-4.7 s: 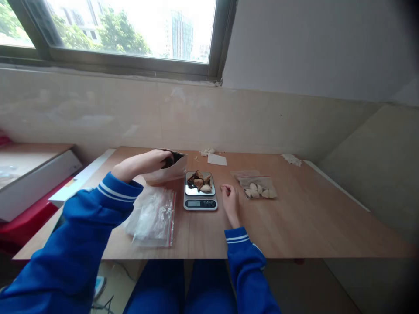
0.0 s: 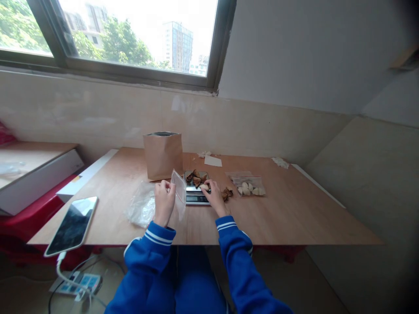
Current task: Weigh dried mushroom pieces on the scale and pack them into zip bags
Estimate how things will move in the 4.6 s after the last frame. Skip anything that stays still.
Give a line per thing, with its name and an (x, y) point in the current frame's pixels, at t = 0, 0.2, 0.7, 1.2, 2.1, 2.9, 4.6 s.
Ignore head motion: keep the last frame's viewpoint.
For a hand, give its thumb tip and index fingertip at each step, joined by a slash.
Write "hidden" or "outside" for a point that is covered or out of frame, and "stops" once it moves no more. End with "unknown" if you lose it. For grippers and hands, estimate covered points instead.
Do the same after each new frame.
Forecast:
heap of pale and dark dried mushroom pieces: (195, 179) (195, 179) (191, 178) (193, 179) (190, 178) (178, 195) (178, 191)
right hand: (204, 188)/(204, 185) (205, 182)/(206, 181) (197, 173)/(195, 172) (197, 183)/(195, 178) (187, 179)/(189, 174) (194, 168)/(192, 171) (199, 170)/(194, 168)

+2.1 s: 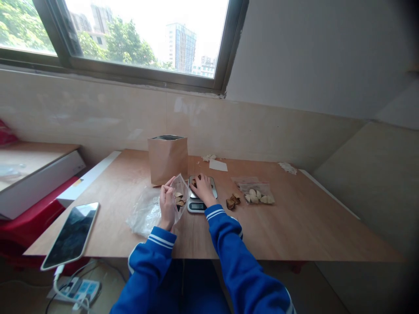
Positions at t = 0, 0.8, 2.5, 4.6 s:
clear zip bag with red seal: (179, 197) (182, 198) (185, 199) (190, 205)
heap of pale and dark dried mushroom pieces: (194, 183) (184, 203) (184, 199) (192, 208)
right hand: (191, 184)/(194, 179) (200, 173)/(198, 176) (207, 178)/(201, 174) (209, 192)/(196, 190)

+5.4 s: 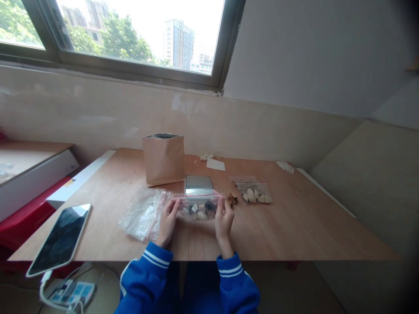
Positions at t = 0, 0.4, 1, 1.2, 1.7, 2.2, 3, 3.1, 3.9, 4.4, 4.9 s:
clear zip bag with red seal: (197, 208) (192, 212) (193, 215) (193, 215) (195, 217) (195, 216) (194, 217) (194, 217) (190, 216) (189, 218) (189, 220)
heap of pale and dark dried mushroom pieces: (198, 210) (192, 215) (192, 218) (193, 218) (194, 220) (195, 219) (194, 219) (194, 219) (185, 220) (184, 222) (187, 224)
left hand: (181, 201)/(185, 201) (175, 201)/(176, 202) (177, 202)/(177, 202) (177, 202)/(177, 203) (181, 203)/(181, 204) (180, 203)/(180, 203) (183, 205)/(183, 204) (183, 205)/(183, 204) (179, 205)/(178, 207) stops
right hand: (215, 198)/(205, 196) (214, 200)/(208, 200) (217, 203)/(210, 202) (216, 203)/(211, 204) (214, 204)/(210, 207) (213, 204)/(209, 205) (207, 206)/(205, 205) (207, 207)/(205, 206) (181, 202)/(181, 204) (184, 202)/(183, 204) (186, 205)/(187, 206)

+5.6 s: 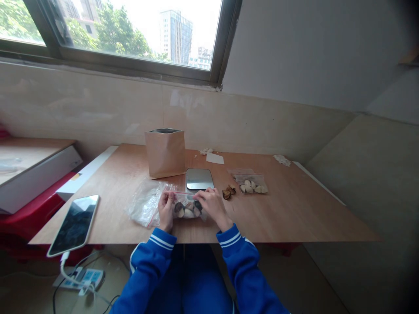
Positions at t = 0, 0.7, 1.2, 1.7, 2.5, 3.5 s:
clear zip bag with red seal: (189, 206) (221, 209) (254, 195) (258, 192) stops
heap of pale and dark dried mushroom pieces: (188, 210) (222, 213) (250, 199) (258, 195) stops
small handful of brown dried mushroom pieces: (228, 193) (228, 193) (228, 193) (229, 192) (203, 171) (198, 175)
left hand: (172, 192)/(173, 198) (188, 198)/(188, 203) (186, 196)/(187, 201) stops
right hand: (198, 195)/(195, 200) (237, 192)/(235, 196) (260, 189)/(265, 185) (229, 191)/(230, 181) (204, 168)/(199, 167) (213, 172)/(212, 171)

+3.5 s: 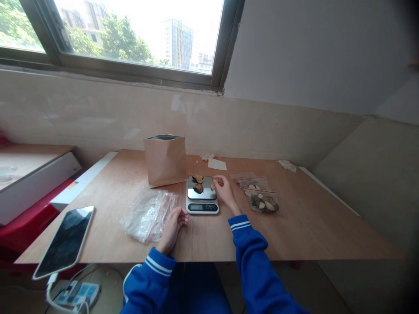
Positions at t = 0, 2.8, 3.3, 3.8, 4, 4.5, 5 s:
brown kraft paper pouch: (166, 160) hidden hidden (168, 171) (168, 171) (167, 172) (165, 166)
handful of dried mushroom slices: hidden hidden hidden (174, 155) (177, 153) (168, 149) (182, 163)
right hand: (215, 180)/(215, 179) (232, 197)/(229, 193) stops

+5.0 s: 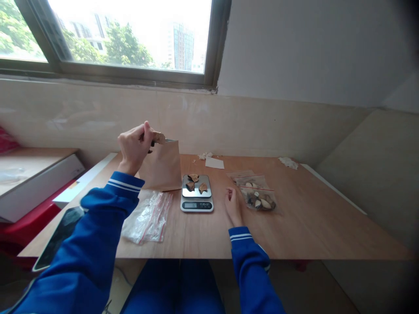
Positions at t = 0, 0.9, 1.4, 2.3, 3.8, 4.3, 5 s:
handful of dried mushroom slices: (174, 160) (195, 180) (188, 193) (191, 184) (178, 195) (178, 191) (186, 189)
right hand: (228, 194)/(227, 189) (197, 180)/(199, 181) (204, 176)/(206, 181) (192, 185)/(193, 185) (209, 180)/(211, 181) (222, 183)/(220, 185) (222, 185)/(220, 186)

